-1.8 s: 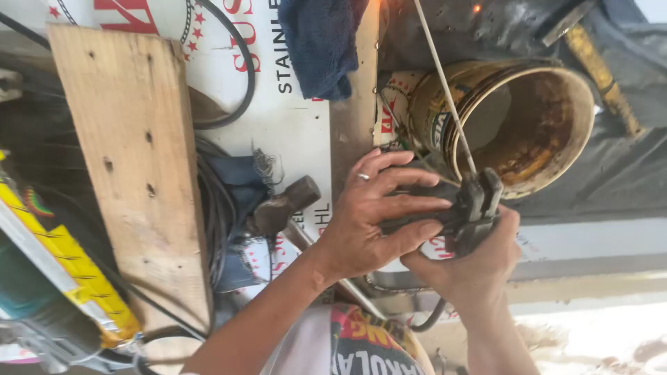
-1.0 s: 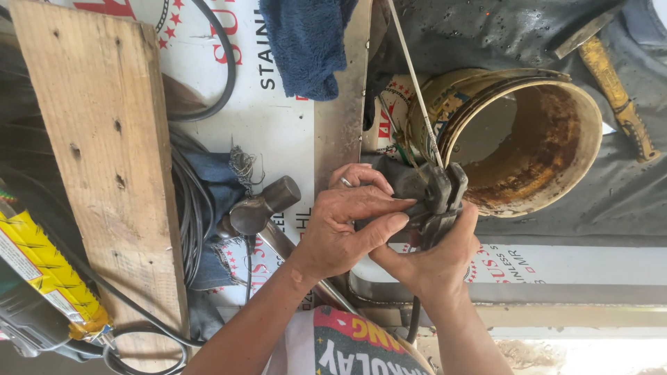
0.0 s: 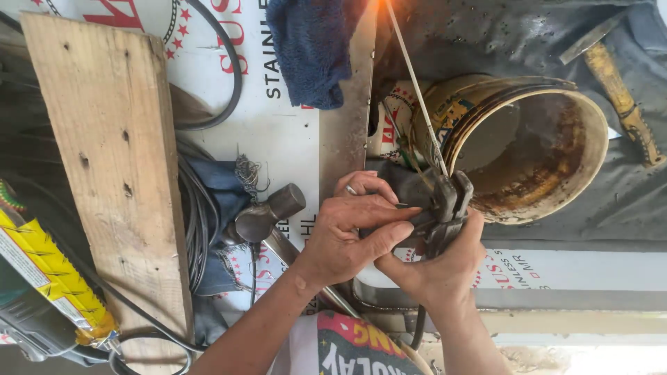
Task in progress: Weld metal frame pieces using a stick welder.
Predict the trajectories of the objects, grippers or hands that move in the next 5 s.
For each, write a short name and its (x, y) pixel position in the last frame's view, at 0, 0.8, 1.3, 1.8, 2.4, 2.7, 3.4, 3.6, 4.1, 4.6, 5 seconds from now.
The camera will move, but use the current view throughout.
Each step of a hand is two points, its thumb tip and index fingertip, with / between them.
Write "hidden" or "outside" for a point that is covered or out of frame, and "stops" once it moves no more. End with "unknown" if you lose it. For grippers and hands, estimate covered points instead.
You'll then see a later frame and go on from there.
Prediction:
right hand: (379, 238)/(441, 204) (378, 243)/(440, 208) (383, 241)/(438, 212) (382, 240)/(443, 206) (385, 241)/(443, 215) (385, 242)/(443, 208) (384, 239)/(441, 215) (387, 242)/(444, 210) (387, 242)/(444, 216) (389, 246)/(448, 225) (385, 237)/(443, 216)

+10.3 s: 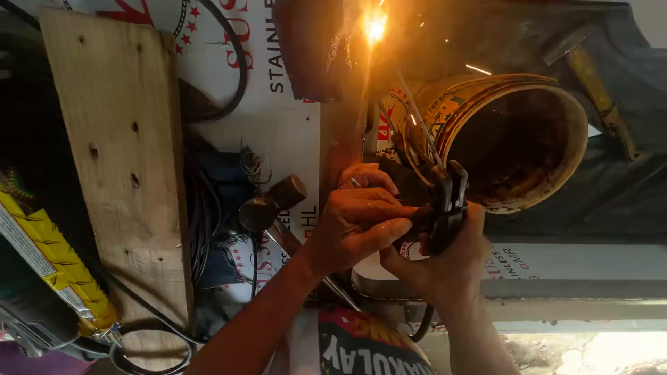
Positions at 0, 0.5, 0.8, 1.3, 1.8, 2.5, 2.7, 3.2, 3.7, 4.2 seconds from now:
right hand: (384, 235)/(439, 208) (385, 239)/(438, 212) (384, 235)/(441, 204) (386, 240)/(440, 214) (381, 240)/(439, 208) (381, 236)/(436, 210) (383, 242)/(438, 210) (384, 239)/(420, 217) (384, 241)/(440, 215) (383, 238)/(431, 205)

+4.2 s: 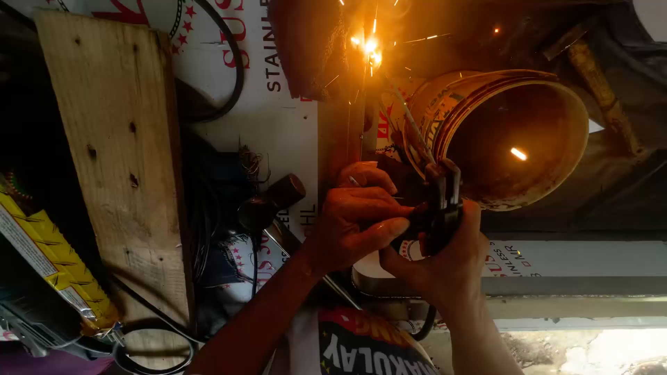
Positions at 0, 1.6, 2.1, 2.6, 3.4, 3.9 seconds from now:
black electrode holder with welding rod: (444, 203) (557, 324) (564, 359) outside (577, 323) (575, 326)
blue rag: (307, 48) hidden (342, 133) (323, 169) (462, 184) (485, 163)
right hand: (384, 236)/(432, 203) (480, 336)/(530, 317) (494, 367)/(540, 353) (477, 372)/(527, 374) (533, 336)/(550, 309) (553, 334)/(552, 312)

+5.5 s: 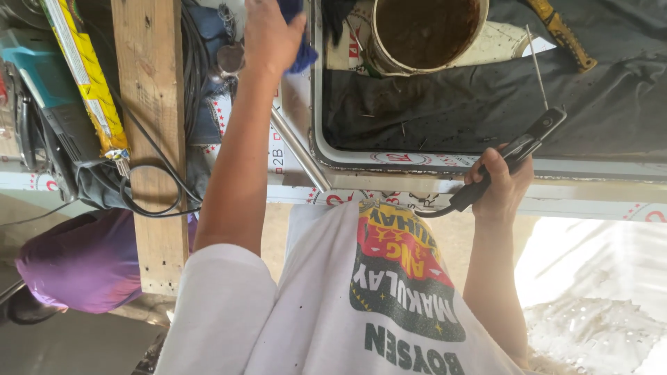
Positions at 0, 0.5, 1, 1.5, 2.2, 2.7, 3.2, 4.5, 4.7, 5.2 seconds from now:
black electrode holder with welding rod: (517, 153) (532, 157) (428, 140) (317, 218) (325, 249) (333, 235) (348, 231) (352, 245) (349, 247) (339, 258)
blue rag: (299, 36) (314, 66) (330, 98) stops
stained paint bucket: (426, 29) (426, 29) (426, 29) (435, 49) (491, 81) (549, 111) (637, 152) outside stops
green-handled screwdriver: (380, 85) (380, 85) (380, 85) (380, 85) (380, 85) (380, 85) (380, 85) (380, 85) (380, 85) (395, 72)
left hand: (298, 7)/outside (334, 45)/outside (420, 182)/(430, 145) (382, 231)/(380, 223) (386, 243)/(376, 246) (394, 238)/(383, 240) (405, 238)/(398, 238) (403, 248)/(393, 254) (401, 248)/(392, 254) (389, 251)/(380, 256)
right hand: (492, 151)/(501, 152) (496, 161)/(513, 156) (388, 165)/(449, 110) (461, 48)/(458, 61) (539, 95)/(529, 97) (592, 139)/(585, 139) outside outside (493, 80)/(487, 74) (396, 80)/(404, 67)

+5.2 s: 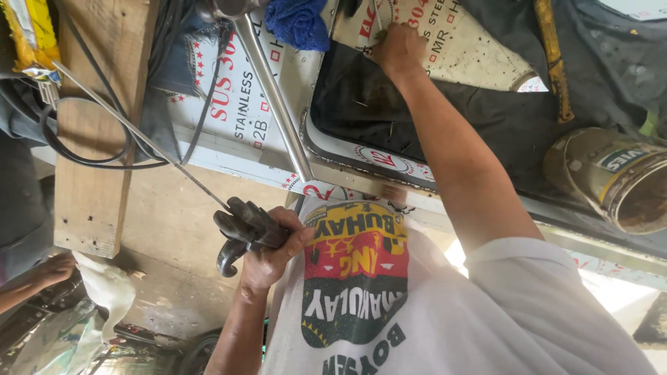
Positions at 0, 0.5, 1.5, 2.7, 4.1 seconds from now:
black electrode holder with welding rod: (251, 226) (254, 216) (249, 212) (260, 203) (263, 199)
green-handled screwdriver: (379, 33) (447, 37) (456, 27) (405, 2) outside
left hand: (309, 233)/(298, 235) (310, 228)/(300, 230) (307, 225)/(298, 227) (312, 223)/(299, 225) (313, 219)/(303, 223)
right hand: (377, 43)/(391, 32) (446, 45)/(455, 36) (445, 41)/(448, 31) (401, 12)/(399, 2) (412, 6)/outside

